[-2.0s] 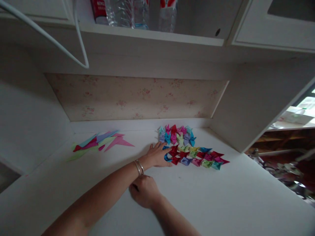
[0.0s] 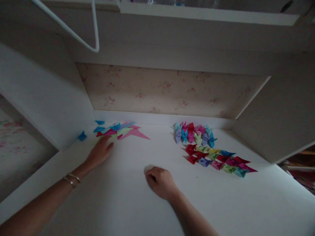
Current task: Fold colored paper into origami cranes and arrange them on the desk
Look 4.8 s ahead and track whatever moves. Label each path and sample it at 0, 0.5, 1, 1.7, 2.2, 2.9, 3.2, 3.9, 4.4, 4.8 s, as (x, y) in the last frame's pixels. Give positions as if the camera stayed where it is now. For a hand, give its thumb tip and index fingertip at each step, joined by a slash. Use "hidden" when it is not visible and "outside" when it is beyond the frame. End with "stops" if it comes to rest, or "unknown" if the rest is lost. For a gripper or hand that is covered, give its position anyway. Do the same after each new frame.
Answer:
bunch of multicolored paper cranes: (231, 166) (231, 166) (235, 166) (189, 171) (147, 182) (139, 180) (131, 170) (116, 153) (120, 152) hidden
purple paper crane: (204, 163) (204, 163) (204, 163) (179, 167) (139, 178) (134, 170) (129, 164) (116, 152) (116, 150) (103, 144)
pair of red paper cranes: (190, 154) (190, 154) (190, 154) (175, 155) (168, 156) (158, 157) stops
left hand: (113, 142)/(113, 136) (130, 162)/(131, 159) (131, 165)/(132, 166) (131, 168)/(134, 170) (143, 217)/(148, 178) (135, 184)/(135, 161) (127, 175)/(130, 158) (110, 156)/(112, 154) (107, 155)/(109, 156) (100, 151)/(99, 151)
right hand: (150, 176)/(145, 178) (204, 149)/(202, 148) (242, 155)/(240, 155) (186, 153)/(184, 152) unknown

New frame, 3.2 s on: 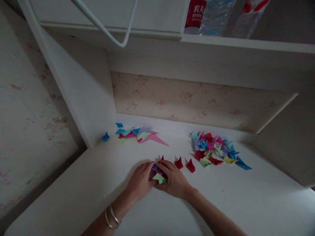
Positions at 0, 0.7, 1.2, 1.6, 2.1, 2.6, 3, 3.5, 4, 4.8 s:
bunch of multicolored paper cranes: (158, 174) (141, 156) (144, 156) hidden hidden hidden hidden hidden hidden hidden
purple paper crane: (155, 168) (140, 155) (138, 153) (127, 146) (127, 143) (131, 142) stops
pink paper crane: hidden hidden (140, 159) (141, 156) (138, 160) (143, 158) (142, 158) (144, 157) (143, 145) hidden
magenta paper crane: hidden hidden (147, 157) (147, 157) (147, 157) (147, 157) (147, 157) (147, 157) (147, 157) (161, 161)
left hand: (153, 179)/(156, 163) (136, 159)/(137, 157) (132, 157)/(134, 158) (126, 152)/(125, 153) (124, 149)/(122, 148) (129, 149)/(128, 148) (131, 152)/(132, 152) (132, 153)/(134, 154) (133, 154)/(134, 155) (151, 159)/(150, 153)
right hand: (158, 187)/(156, 165) (144, 160)/(143, 154) (142, 136)/(140, 125) (139, 160)/(140, 147) (138, 165)/(142, 159) (142, 162)/(146, 158) (142, 162)/(146, 158) (144, 160)/(148, 158) (142, 146)/(146, 145) (178, 165)/(178, 153)

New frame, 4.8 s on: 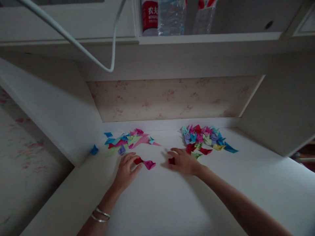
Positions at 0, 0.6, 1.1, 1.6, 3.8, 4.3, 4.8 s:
magenta paper crane: (149, 165) (147, 147) (145, 137) (145, 137) (145, 137) hidden hidden
red paper crane: (138, 161) hidden hidden (130, 155) stops
pair of red paper cranes: (172, 161) (173, 161) (175, 160) (177, 158) (120, 142) stops
bunch of blue and pastel paper cranes: (190, 136) (190, 136) (190, 136) (190, 136) (174, 138) (148, 129) (156, 138)
left hand: (141, 163)/(140, 158) (151, 147)/(149, 149) (143, 140)/(141, 138) (144, 168)/(145, 170) (149, 173)/(150, 175) stops
right hand: (169, 164)/(168, 152) (176, 164)/(173, 161) (180, 161)/(177, 161) (177, 153)/(175, 155) (171, 139)/(172, 136) (138, 130)/(139, 122) (166, 154)/(163, 152)

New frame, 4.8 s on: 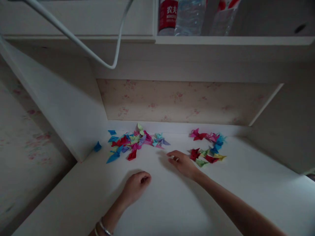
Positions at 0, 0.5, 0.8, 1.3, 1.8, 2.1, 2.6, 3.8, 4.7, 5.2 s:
bunch of green and red paper cranes: (198, 157) (198, 157) (205, 153) (200, 156) (193, 163) (177, 164) (175, 160) (169, 159) (144, 130) (144, 130)
yellow paper crane: (220, 157) (220, 157) (220, 157) (223, 160) (215, 167) (196, 162) stops
red paper crane: (211, 159) (211, 159) (211, 159) (221, 161) (212, 166) (192, 163) (186, 165) stops
blue paper crane: (214, 151) (214, 151) (214, 151) (214, 151) (212, 156) stops
left hand: (149, 177)/(151, 181) (199, 167)/(198, 160) (222, 169)/(215, 151) (228, 165)/(222, 157) (216, 170)/(214, 164) (196, 167)/(195, 162) (184, 177)/(184, 161) (175, 164)/(175, 159) (172, 152)/(170, 142) (195, 167)/(195, 162)
right hand: (170, 159)/(166, 156) (189, 186)/(187, 191) (190, 192)/(187, 197) (191, 194)/(190, 197) (189, 190)/(186, 195) (189, 189)/(184, 193) stops

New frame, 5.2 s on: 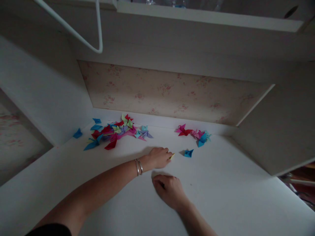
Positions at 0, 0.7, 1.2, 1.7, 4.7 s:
yellow paper crane: (171, 157) hidden hidden (114, 120) hidden
bunch of pink and red paper cranes: (183, 131) (183, 131) (183, 131) (183, 131) (172, 134)
left hand: (170, 161)/(172, 156) (125, 123)/(125, 114) (137, 167)/(137, 161) (138, 172)/(140, 168) (139, 178)/(142, 178)
right hand: (158, 182)/(153, 184) (158, 181)/(154, 185) (180, 158)/(182, 152) (163, 139)/(163, 140) (163, 121)/(165, 122)

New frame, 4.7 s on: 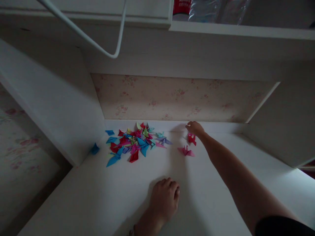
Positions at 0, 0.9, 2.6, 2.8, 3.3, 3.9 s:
bunch of pink and red paper cranes: (191, 138) hidden (132, 132) (124, 130) stops

